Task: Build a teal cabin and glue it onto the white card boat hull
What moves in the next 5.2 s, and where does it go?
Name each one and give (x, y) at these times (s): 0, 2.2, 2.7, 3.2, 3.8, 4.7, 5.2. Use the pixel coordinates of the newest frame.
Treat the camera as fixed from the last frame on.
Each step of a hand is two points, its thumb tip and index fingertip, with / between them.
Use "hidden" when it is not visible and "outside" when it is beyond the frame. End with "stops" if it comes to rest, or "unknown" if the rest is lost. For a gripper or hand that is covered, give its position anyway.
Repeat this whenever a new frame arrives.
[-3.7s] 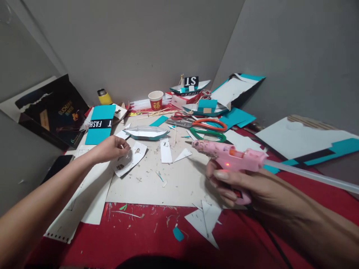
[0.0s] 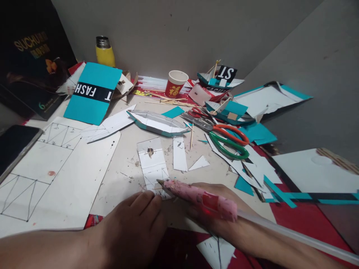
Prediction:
pink hot glue gun: (203, 200) hidden (240, 218) (227, 195) (217, 176) stops
short wooden stick: hidden (161, 188) (165, 188) (169, 187) (174, 187) hidden hidden
left hand: (157, 217)/(160, 220) (150, 200)/(158, 202) (153, 198)/(156, 202) (160, 190)/(150, 199) (178, 180)/(168, 187) (154, 172)/(158, 181) (149, 174)/(149, 183)

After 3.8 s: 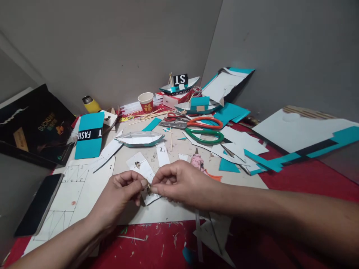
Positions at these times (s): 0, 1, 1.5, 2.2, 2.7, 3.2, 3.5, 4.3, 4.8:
left hand: (150, 181)/(146, 187) (142, 180)/(147, 186) (141, 183)/(141, 190) (147, 186)/(144, 191) (147, 185)/(143, 190) (146, 185)/(143, 191) (146, 186)/(143, 191) (147, 184)/(143, 191) (143, 183)/(141, 191)
right hand: (153, 188)/(154, 193) (160, 193)/(161, 199) (157, 192)/(159, 199) (156, 193)/(160, 199) (159, 194)/(160, 201) (157, 197)/(151, 199) (160, 197)/(152, 197) (160, 198)/(158, 204) (158, 196)/(163, 204)

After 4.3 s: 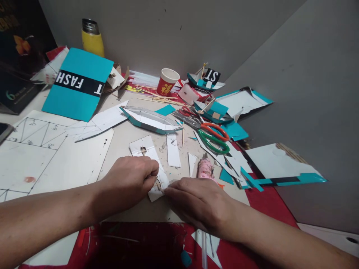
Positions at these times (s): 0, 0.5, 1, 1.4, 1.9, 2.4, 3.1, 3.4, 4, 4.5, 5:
teal and white card cabin piece: (150, 166) (151, 166) (151, 166) (153, 168) (162, 168) (163, 157) (183, 165) (194, 210) (191, 204) (174, 194) (160, 182)
short wooden stick: hidden hidden hidden hidden hidden (142, 166) (142, 183) (142, 198) (166, 221) (171, 212) (164, 201)
left hand: (153, 176)/(147, 183) (151, 174)/(147, 184) (151, 175)/(150, 183) (152, 175)/(159, 183) (161, 185)/(156, 193) (149, 176)/(136, 182) (151, 192)/(138, 203) (144, 208)/(135, 223) (174, 223)/(158, 232) (172, 208)/(162, 216) (155, 220)/(163, 224)
right hand: (176, 199)/(166, 203) (170, 194)/(170, 202) (164, 193)/(166, 194) (173, 190)/(170, 195) (177, 173)/(181, 183) (168, 150)/(166, 148) (168, 165)/(184, 172) (181, 191)/(189, 190) (202, 195)/(200, 185) (178, 191)/(185, 200) (169, 191)/(182, 199)

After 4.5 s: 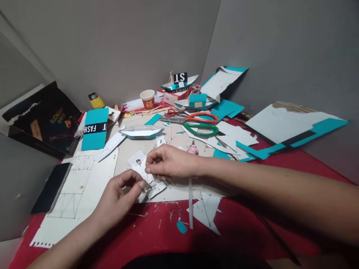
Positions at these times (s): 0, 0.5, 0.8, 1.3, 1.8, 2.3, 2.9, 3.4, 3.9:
left hand: (145, 182)/(143, 189) (147, 196)/(154, 199) (147, 197)/(154, 197) (149, 198)/(157, 190) (151, 196)/(158, 187) (150, 196)/(158, 187) (149, 196)/(158, 188) (146, 197)/(158, 188) (132, 182)/(136, 178)
right hand: (150, 173)/(151, 176) (155, 177)/(159, 179) (155, 180)/(161, 181) (155, 180)/(159, 185) (153, 181)/(157, 185) (160, 172)/(158, 179) (159, 180)/(150, 185) (151, 167)/(151, 166) (152, 164)/(155, 162)

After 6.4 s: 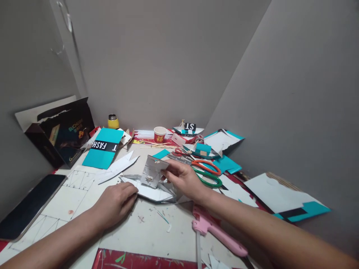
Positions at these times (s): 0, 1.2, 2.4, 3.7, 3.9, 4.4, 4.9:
teal and white card cabin piece: (154, 172) (149, 181) (150, 180) (147, 184) (147, 185) (150, 208) (149, 239)
white card boat hull: (149, 191) (151, 188) (153, 189) (151, 193) (151, 193) (150, 202) (152, 228)
left hand: (134, 196)/(140, 197) (144, 173)/(136, 171) (141, 184)/(145, 162) (137, 192)/(144, 167) (137, 192)/(143, 168) (124, 215)/(144, 210) (124, 249)/(149, 247)
right hand: (163, 172)/(156, 168) (159, 178)/(151, 174) (160, 179)/(153, 177) (161, 183)/(155, 179) (161, 183)/(155, 172) (168, 210)/(162, 200) (224, 218)/(214, 219)

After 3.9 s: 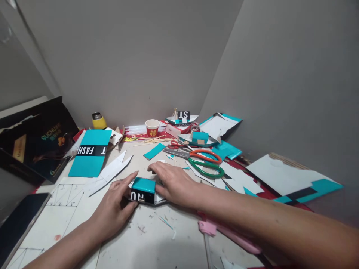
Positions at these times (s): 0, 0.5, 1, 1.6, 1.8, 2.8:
teal and white card cabin piece: (143, 191) (148, 223) (150, 264) (138, 209) (138, 207) (142, 213)
white card boat hull: (148, 199) (147, 216) (151, 248) (143, 218) (144, 215) (149, 221)
left hand: (132, 200)/(136, 172) (118, 236)/(140, 230) outside (127, 222)/(127, 187) (129, 222)/(130, 186) (137, 224)/(137, 192)
right hand: (158, 185)/(150, 174) (169, 223)/(161, 210) (241, 236)/(228, 238) (271, 230)/(275, 239) (239, 240)/(225, 213) unknown

